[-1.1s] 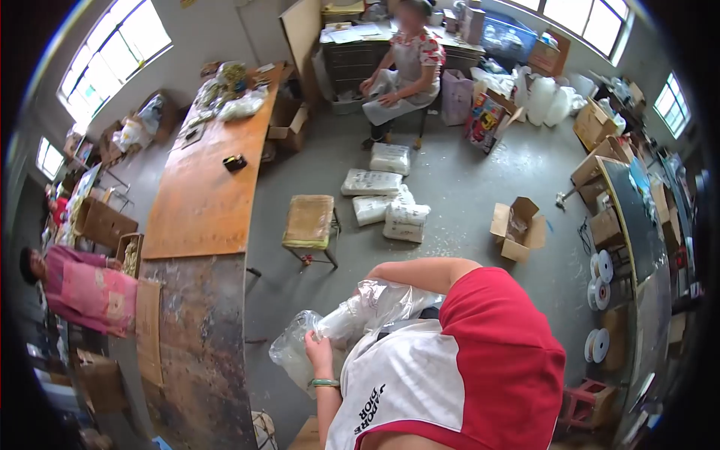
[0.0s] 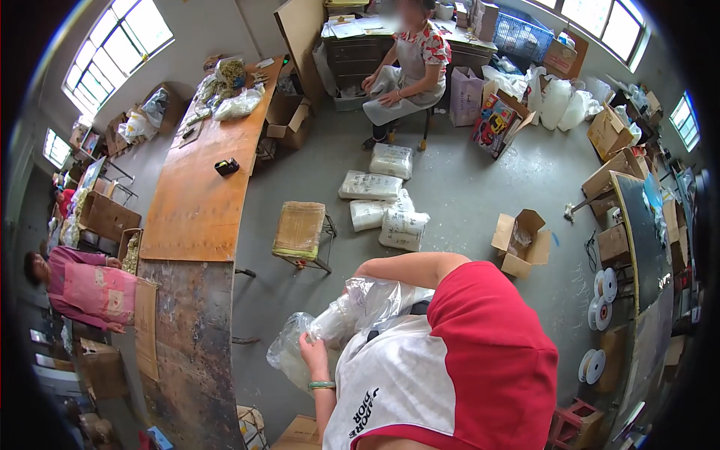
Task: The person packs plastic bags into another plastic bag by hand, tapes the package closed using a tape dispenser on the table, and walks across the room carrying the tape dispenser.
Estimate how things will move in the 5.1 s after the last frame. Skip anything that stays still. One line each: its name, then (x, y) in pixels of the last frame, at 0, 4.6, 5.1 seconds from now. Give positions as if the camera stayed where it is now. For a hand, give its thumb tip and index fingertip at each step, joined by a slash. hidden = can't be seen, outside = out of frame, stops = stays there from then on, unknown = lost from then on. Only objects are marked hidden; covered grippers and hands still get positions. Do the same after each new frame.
clear plastic bag with pale yellowish contents: (290, 351) (297, 376) (295, 372)

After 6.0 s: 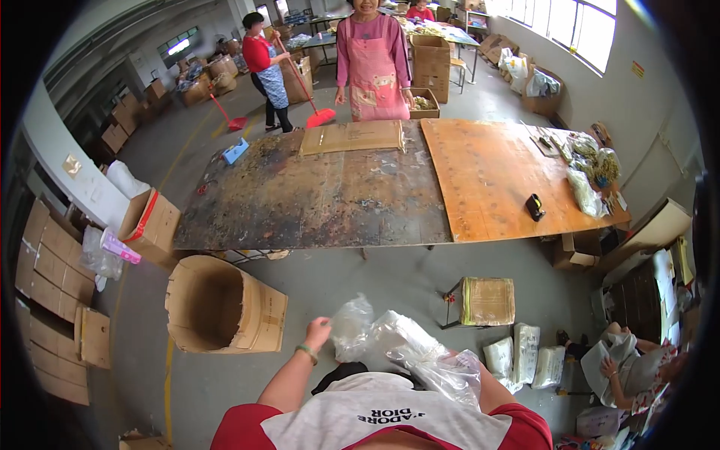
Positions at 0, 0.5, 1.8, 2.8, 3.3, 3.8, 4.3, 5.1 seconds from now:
bundle of clear plastic bags: (425, 354) (369, 278) (251, 206) stops
clear plastic bag with pale yellowish contents: (352, 326) (303, 334) (313, 321) (270, 334) (292, 295) (356, 181) (395, 195) (395, 195)
left hand: (329, 326)/(329, 321) (280, 344)/(281, 339) (296, 319)/(293, 323) (251, 339)/(246, 332) (258, 344)/(254, 339) (263, 313)/(276, 308) unknown
right hand: (438, 362)/(436, 360) (386, 275)/(381, 277) (264, 198)/(270, 198) (262, 318)/(253, 301) (276, 272)/(274, 273) (353, 179)/(354, 177) (399, 318)/(407, 316) (431, 423)/(438, 418)

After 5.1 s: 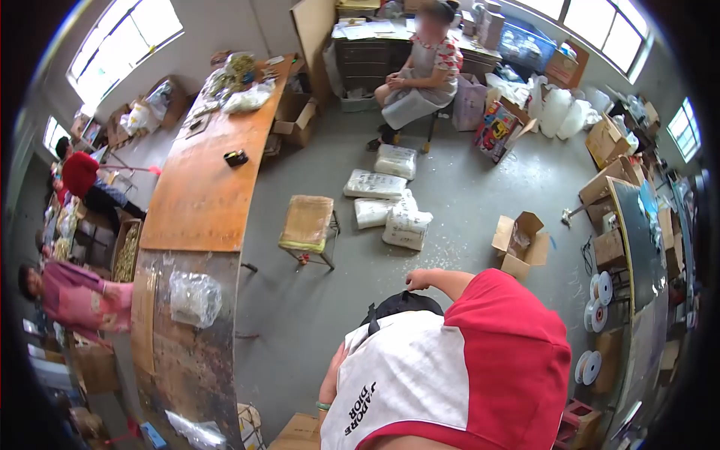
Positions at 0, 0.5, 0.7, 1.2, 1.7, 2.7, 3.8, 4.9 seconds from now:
right hand: (409, 291)/(407, 284) (452, 260)/(451, 256) (431, 248)/(429, 245) (400, 282)/(396, 279) (412, 394)/(403, 391) unknown

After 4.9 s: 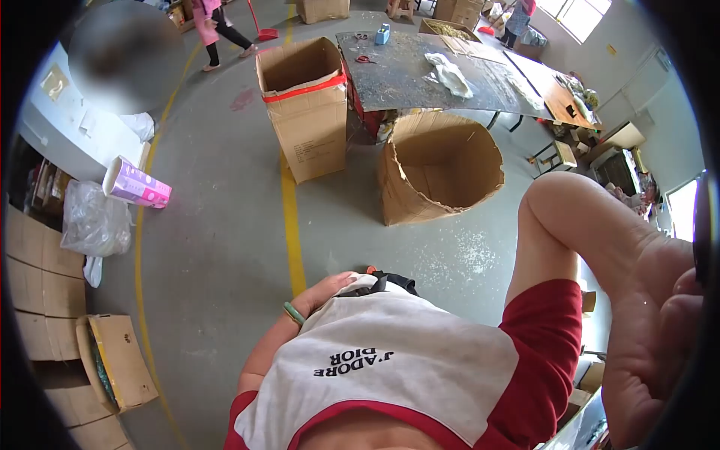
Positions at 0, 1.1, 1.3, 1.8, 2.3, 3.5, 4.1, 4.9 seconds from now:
left hand: (355, 277)/(364, 280) (375, 246)/(381, 249) (380, 243)/(385, 246) (383, 240)/(388, 244) (377, 239)/(380, 243) (381, 237)/(386, 242) (386, 233)/(389, 239) (387, 234)/(390, 239)

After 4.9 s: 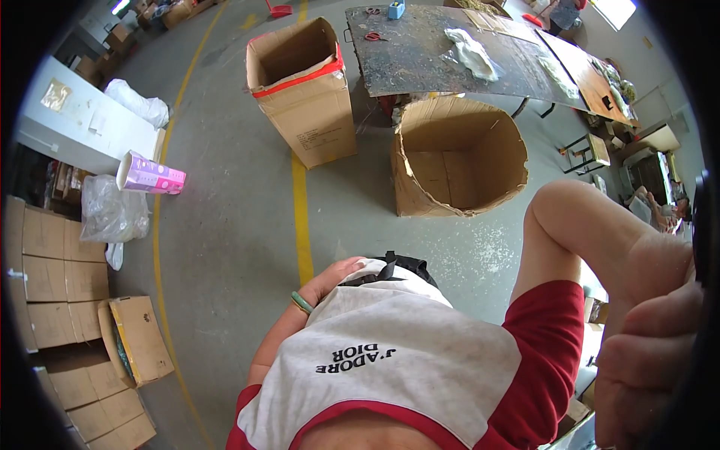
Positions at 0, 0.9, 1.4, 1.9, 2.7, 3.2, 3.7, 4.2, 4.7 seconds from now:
left hand: (362, 263)/(369, 263) (365, 261)/(372, 261) (378, 281)/(386, 283) (381, 327)/(384, 331) (477, 331)/(470, 334) (541, 321)/(531, 324) (591, 258)/(582, 263) (611, 202)/(603, 208) (614, 155)/(610, 160)
right hand: (633, 372)/(641, 402) (615, 283)/(667, 304) (419, 272)/(416, 260) (428, 359)/(433, 352) (464, 364)/(465, 358) (509, 342)/(509, 339) (564, 285)/(563, 282) (573, 286)/(570, 284) (610, 168)/(609, 168)

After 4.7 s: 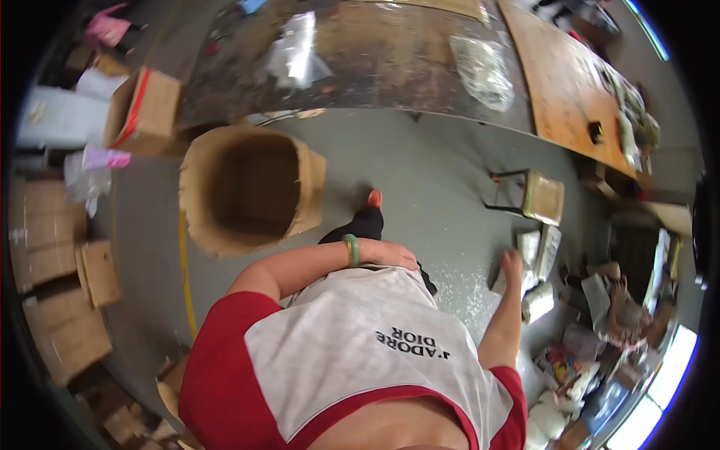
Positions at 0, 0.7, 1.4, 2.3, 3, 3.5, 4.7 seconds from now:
clear plastic bag with pale yellowish contents: (483, 72) (483, 72) (479, 70) (450, 97) (392, 161) (259, 81) (206, 61)
left hand: (415, 267)/(414, 267) (458, 135)/(457, 145) (489, 105)/(486, 113) (446, 136)/(458, 131) (424, 201)/(417, 189) (350, 223)/(353, 216) (304, 230)/(312, 225)
right hand: (503, 251)/(505, 248) (508, 163)/(512, 155) (492, 80)/(499, 86) (495, 88)/(488, 89) (445, 164)/(431, 158) (269, 59)/(262, 57) (423, 175)/(422, 168)

